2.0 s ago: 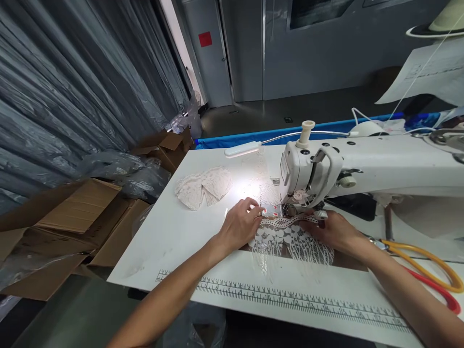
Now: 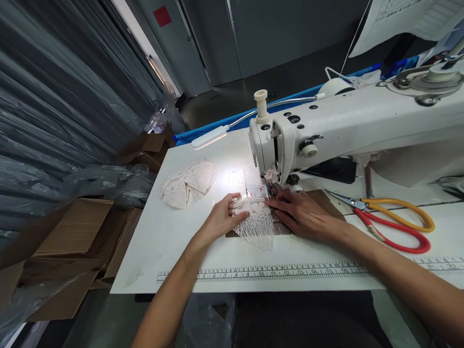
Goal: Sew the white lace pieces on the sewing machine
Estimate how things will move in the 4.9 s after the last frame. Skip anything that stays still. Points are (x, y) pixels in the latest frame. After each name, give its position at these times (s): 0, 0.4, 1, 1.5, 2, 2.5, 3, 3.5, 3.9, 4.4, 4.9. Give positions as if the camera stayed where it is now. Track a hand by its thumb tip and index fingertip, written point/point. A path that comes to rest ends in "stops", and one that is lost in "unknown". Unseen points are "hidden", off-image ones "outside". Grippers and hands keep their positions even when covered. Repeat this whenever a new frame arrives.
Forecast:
white lace piece: (254, 218) (254, 219) (255, 219) (255, 219) (261, 221) (264, 221) (266, 218) (266, 215) (266, 215) (265, 213) (265, 209)
left hand: (250, 213)/(242, 196) (251, 210)/(242, 196) (253, 214)/(241, 196) (253, 211)/(240, 195) (264, 221)/(263, 208) (275, 232)/(266, 203) (274, 216)/(269, 199) (270, 211)/(270, 198) stops
right hand: (277, 215)/(264, 205) (277, 214)/(264, 203) (284, 223)/(268, 218) (285, 224)/(267, 220) (283, 224)/(266, 218) (284, 223)/(266, 216) (286, 219)/(268, 212) (285, 218)/(268, 211) (285, 217)/(270, 211) (286, 217)/(270, 210) (284, 212)/(270, 204)

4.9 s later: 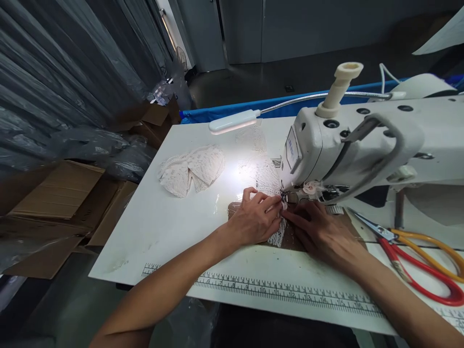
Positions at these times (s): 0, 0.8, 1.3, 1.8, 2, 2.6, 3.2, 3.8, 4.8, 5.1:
white lace piece: (276, 217) (273, 201) (272, 202) (271, 201) (272, 201) (272, 197) (273, 195) (276, 196) (273, 198) (271, 191)
left hand: (281, 219)/(283, 208) (268, 193)/(270, 184) (277, 223)/(275, 224) (280, 220)/(273, 224) (284, 234)/(279, 220) (281, 226)/(273, 223) (283, 230)/(279, 222) (279, 224)/(279, 227) (274, 241)/(277, 236) (274, 241)/(279, 228)
right hand: (298, 225)/(282, 212) (296, 220)/(284, 206) (296, 233)/(286, 220) (286, 235)/(287, 229) (288, 229)/(286, 227) (286, 235)/(283, 227) (289, 227)/(285, 225) (298, 240)/(281, 232) (297, 228)/(282, 216) (297, 224)/(282, 210)

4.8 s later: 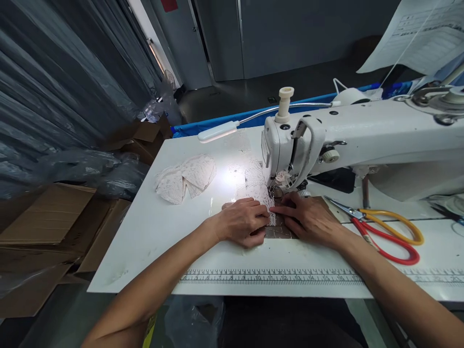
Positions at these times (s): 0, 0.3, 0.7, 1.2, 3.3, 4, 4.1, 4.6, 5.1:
white lace piece: (259, 193) (257, 189) (257, 184) (255, 182) (254, 170) stops
white lace piece: (185, 177) (185, 177) (185, 177) (185, 177) (189, 179) (183, 182) (186, 182) (203, 190) (277, 236)
left hand: (264, 232)/(267, 228) (265, 232)/(268, 222) (266, 228)/(268, 216) (267, 224)/(270, 208) (174, 183)/(169, 174) (189, 195)/(198, 194) (198, 199)/(206, 199) (195, 194)/(193, 197) (169, 180)/(168, 173)
right hand: (284, 220)/(271, 210) (283, 216)/(270, 205) stops

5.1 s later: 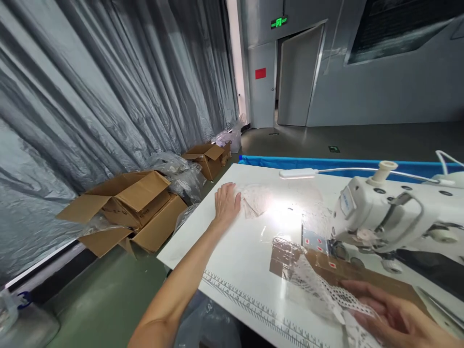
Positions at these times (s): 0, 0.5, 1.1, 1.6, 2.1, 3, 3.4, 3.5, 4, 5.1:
white lace piece: (335, 302) outside (339, 282) (336, 276) (314, 274) (312, 268) (309, 268) (309, 269) (308, 272) (318, 275)
left hand: (238, 194)/(238, 188) outside/(391, 345) (314, 265)/(322, 264) (328, 272)/(325, 258) (311, 268)/(306, 244) (311, 265)/(299, 242) (312, 264)/(299, 242) (313, 263)/(299, 242) (301, 253)/(299, 246) (329, 272)/(328, 256)
right hand: (355, 312)/(333, 285) outside/(355, 338) (365, 270)/(361, 266) (348, 265)/(342, 267) (341, 274)/(323, 255) (352, 282)/(329, 255) (350, 301)/(325, 278) (349, 300)/(325, 279) (348, 301)/(325, 278) (348, 297)/(325, 272)

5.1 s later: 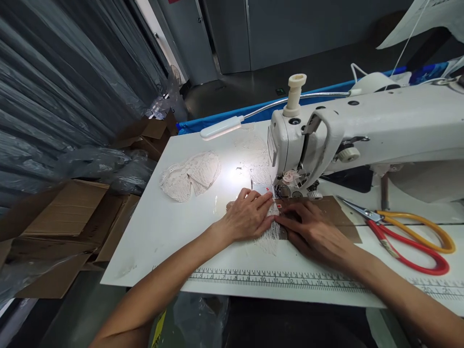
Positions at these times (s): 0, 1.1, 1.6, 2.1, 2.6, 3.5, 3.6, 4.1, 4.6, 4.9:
white lace piece: (267, 224) (270, 218) (269, 218) (270, 214) (270, 208) (266, 196) (266, 195) (265, 191) (266, 194) (266, 196)
left hand: (275, 218)/(274, 203) (272, 213)/(278, 197) (274, 213)/(276, 198) (273, 208)/(277, 201) (274, 202)/(271, 195) (273, 220)/(268, 220) (273, 219)/(269, 220) (273, 218)/(274, 218) (274, 220)/(276, 221) (274, 224)/(276, 224)
right hand: (291, 230)/(273, 218) (292, 223)/(275, 211) (292, 224)/(275, 209) (292, 221)/(274, 208) (290, 215)/(277, 199) (302, 225)/(287, 215) (291, 234)/(282, 216) (289, 220)/(282, 217) (295, 234)/(279, 227) (293, 208)/(280, 195)

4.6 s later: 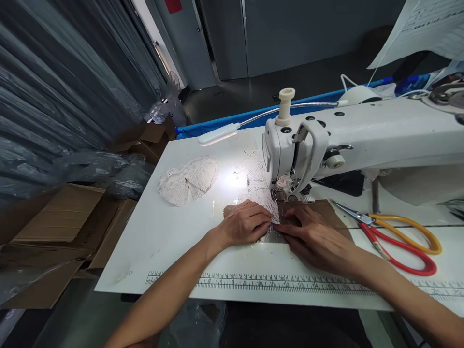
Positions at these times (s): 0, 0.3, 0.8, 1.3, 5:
white lace piece: (262, 198) (263, 200) (263, 200) (262, 193) (256, 182)
left hand: (271, 223)/(273, 225) (271, 228)/(272, 227) (272, 234)/(271, 233) (270, 238)/(274, 227) (161, 186)/(165, 183)
right hand: (291, 237)/(275, 231) (289, 211)/(277, 198) (290, 217)/(276, 207) (289, 214)/(277, 203) unknown

